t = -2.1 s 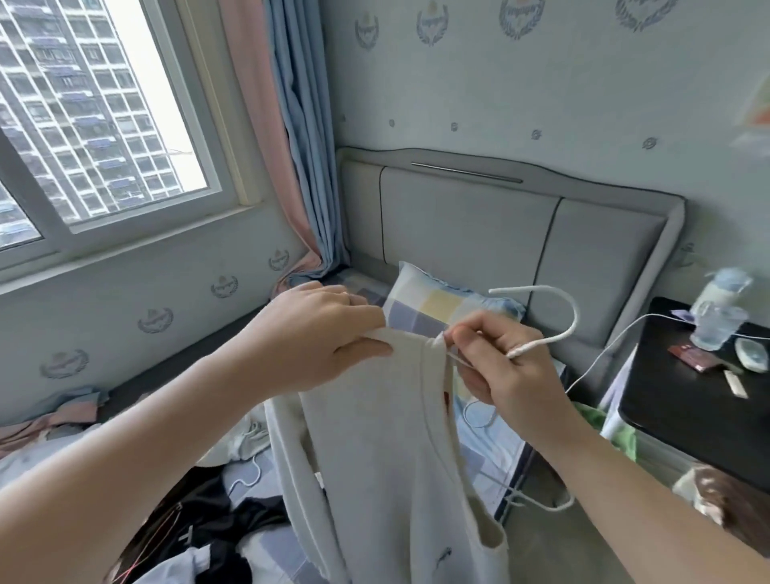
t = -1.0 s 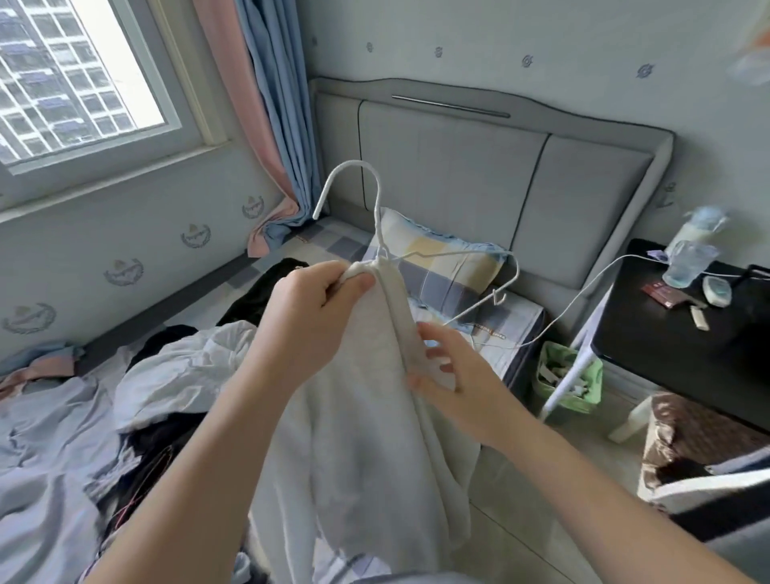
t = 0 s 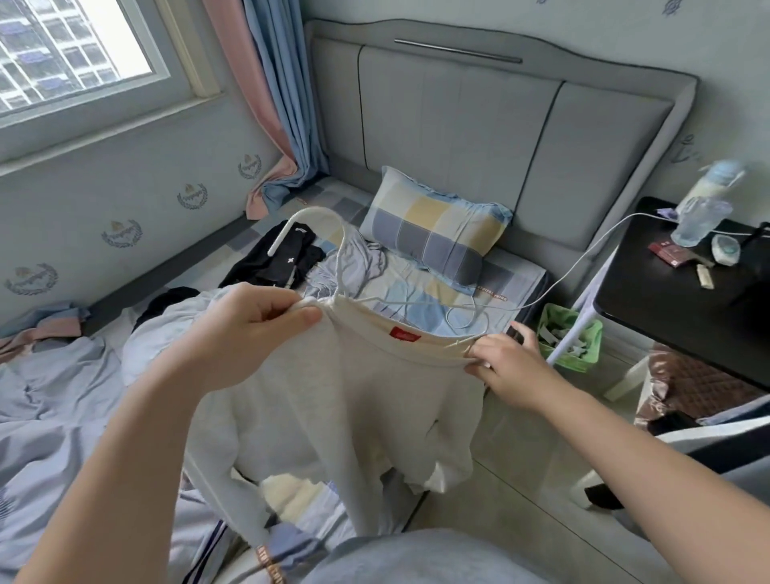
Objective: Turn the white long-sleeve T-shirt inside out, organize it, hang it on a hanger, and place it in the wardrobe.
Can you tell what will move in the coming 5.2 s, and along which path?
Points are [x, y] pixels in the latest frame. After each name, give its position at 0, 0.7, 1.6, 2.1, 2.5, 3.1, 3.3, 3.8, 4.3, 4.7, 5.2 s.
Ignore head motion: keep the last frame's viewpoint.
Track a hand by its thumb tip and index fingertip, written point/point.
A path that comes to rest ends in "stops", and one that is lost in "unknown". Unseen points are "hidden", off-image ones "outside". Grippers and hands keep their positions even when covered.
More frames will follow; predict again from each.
white long-sleeve T-shirt: [343, 409] [383, 419] [279, 367] [257, 382] [281, 409] [303, 407] [290, 403] [294, 366] [385, 363] [566, 420] outside
white wire hanger: [343, 299] [401, 303] [283, 204] [269, 234] [278, 259] [261, 261] [250, 253] [241, 227] [364, 192] [630, 271] outside
left hand: [326, 305]/[278, 334] [356, 317]/[319, 341] [125, 300]/[124, 307] [80, 356]/[95, 343] [124, 340]/[132, 322] [181, 297]/[191, 297] [160, 289]/[170, 287] [167, 280]/[184, 277] [288, 231]/[299, 228] [521, 272]/[531, 273] outside
right hand: [465, 362]/[468, 365] [404, 315]/[401, 327] [265, 193]/[271, 210] [258, 234]/[254, 246] [272, 262]/[264, 269] [355, 286]/[353, 278] [404, 304]/[408, 310] [429, 251]/[428, 258] [539, 257]/[541, 251] outside outside

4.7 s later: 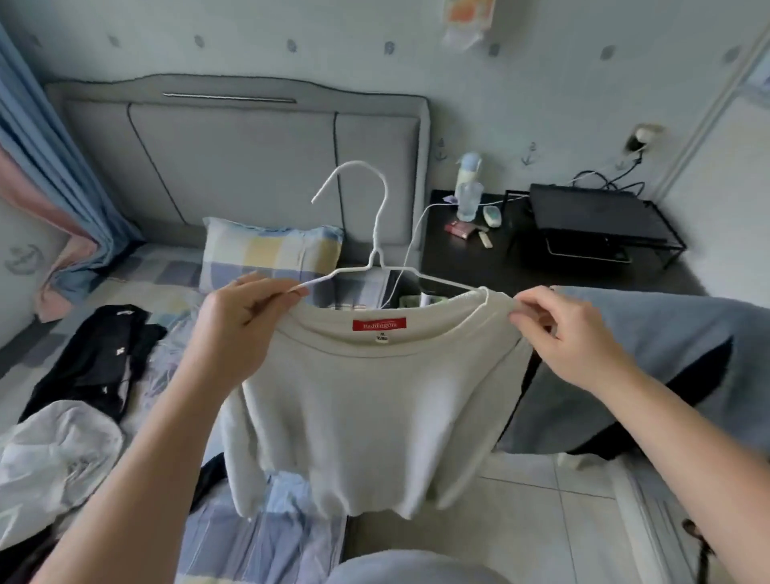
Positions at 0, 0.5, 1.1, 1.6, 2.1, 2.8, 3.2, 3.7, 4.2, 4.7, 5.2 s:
white long-sleeve T-shirt: [373, 403] [760, 523] outside outside outside outside hidden hidden hidden outside outside
white wire hanger: [377, 265] outside outside outside outside hidden hidden hidden hidden hidden hidden
left hand: [294, 294]/[305, 292] [664, 355]/[683, 357] outside outside outside unknown
right hand: [510, 318]/[508, 315] outside outside outside outside unknown

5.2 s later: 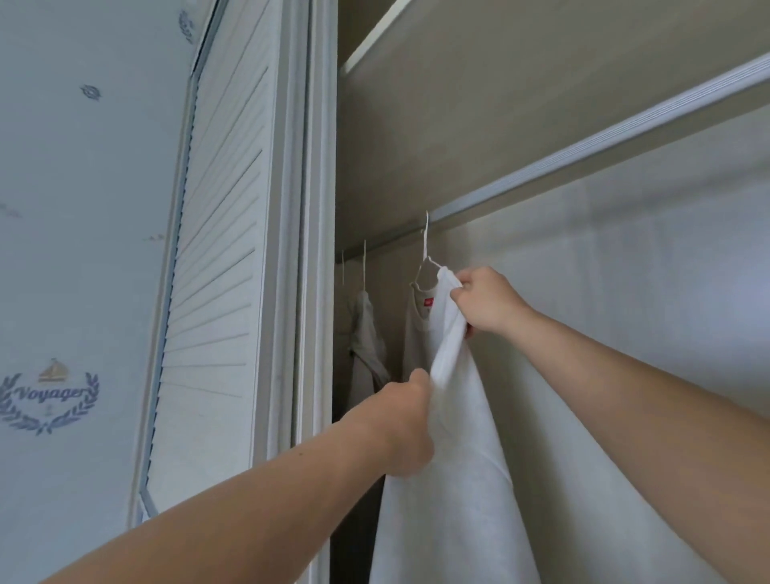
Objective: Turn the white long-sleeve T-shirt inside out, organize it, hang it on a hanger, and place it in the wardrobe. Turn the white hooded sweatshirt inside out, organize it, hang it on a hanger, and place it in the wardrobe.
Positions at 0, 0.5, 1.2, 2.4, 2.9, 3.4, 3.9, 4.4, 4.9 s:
white long-sleeve T-shirt: [451, 452] [400, 450] [388, 492] hidden hidden hidden hidden hidden hidden
white wire hanger: [426, 259] [380, 281] [376, 284] hidden hidden hidden hidden hidden hidden
left hand: [426, 438]/[429, 392] [387, 426]/[387, 379] [399, 451]/[401, 395] unknown
right hand: [462, 293]/[456, 306] [392, 312]/[391, 307] [393, 357]/[397, 330] unknown

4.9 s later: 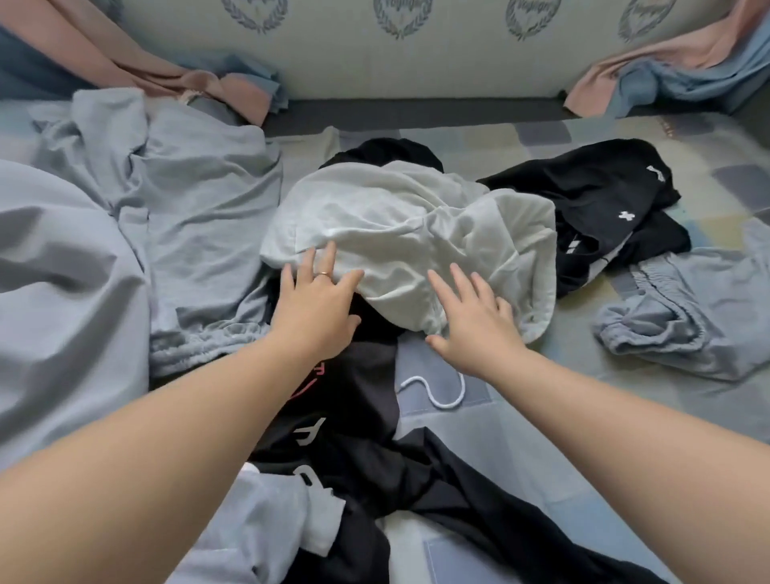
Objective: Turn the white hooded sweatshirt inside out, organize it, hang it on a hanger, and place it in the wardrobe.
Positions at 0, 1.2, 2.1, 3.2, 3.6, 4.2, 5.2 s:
white hooded sweatshirt: [409, 241] [445, 283] outside [582, 553] [589, 530] outside hidden
left hand: [358, 315]/[359, 266] [453, 373]/[451, 367] outside [484, 401]/[460, 379] [468, 408]/[459, 399] [483, 438]/[479, 450] unknown
right hand: [428, 332]/[434, 265] [589, 418]/[592, 417] outside [522, 383]/[506, 340] [520, 357]/[507, 339] [667, 477]/[671, 475] unknown

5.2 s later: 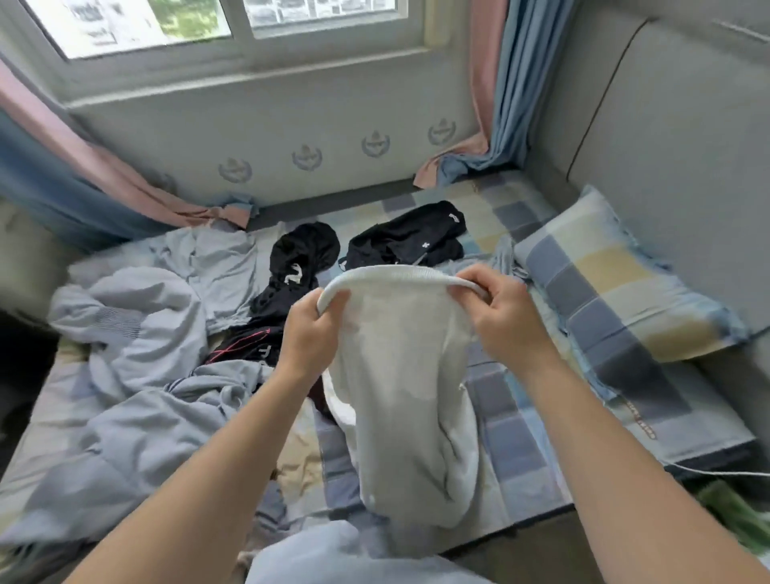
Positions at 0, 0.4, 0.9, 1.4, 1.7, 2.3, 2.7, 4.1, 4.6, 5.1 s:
white hooded sweatshirt: [403, 391] [299, 307] outside [65, 343] [141, 409] [157, 464] [171, 451] [197, 446] [166, 485] [168, 453]
left hand: [343, 290]/[332, 322] [233, 117]/[227, 143] outside outside [36, 211]/[56, 209] [160, 305]/[141, 330] [74, 270]/[92, 289] [119, 300]/[131, 332] [221, 399]/[221, 393] [156, 320]/[188, 327]
right hand: [450, 286]/[452, 301] [301, 26]/[304, 53] [21, 20]/[100, 35] [254, 364]/[265, 362] [222, 321]/[227, 337] [161, 327]/[150, 310] [261, 420]/[258, 418] [290, 399]/[295, 391] [163, 368]/[206, 358] [212, 450]/[211, 418]

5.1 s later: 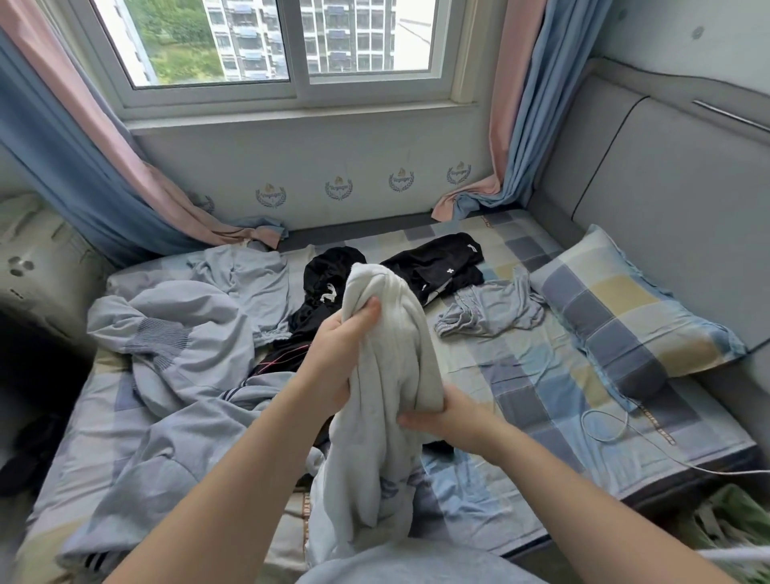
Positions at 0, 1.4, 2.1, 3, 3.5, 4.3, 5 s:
white hooded sweatshirt: [375, 415] [382, 448] [387, 453] [394, 448] [389, 444] [411, 457] [395, 467]
left hand: [379, 302]/[392, 311] [376, 326]/[376, 342] [360, 368]/[348, 375] [387, 354]/[409, 351] [339, 357]/[334, 354] [375, 398]/[385, 388] [365, 396]/[381, 383]
right hand: [398, 417]/[393, 391] [395, 392]/[398, 375] [450, 391]/[450, 400] [441, 437]/[436, 438] [464, 408]/[470, 407] [442, 403]/[451, 405] [413, 402]/[421, 411]

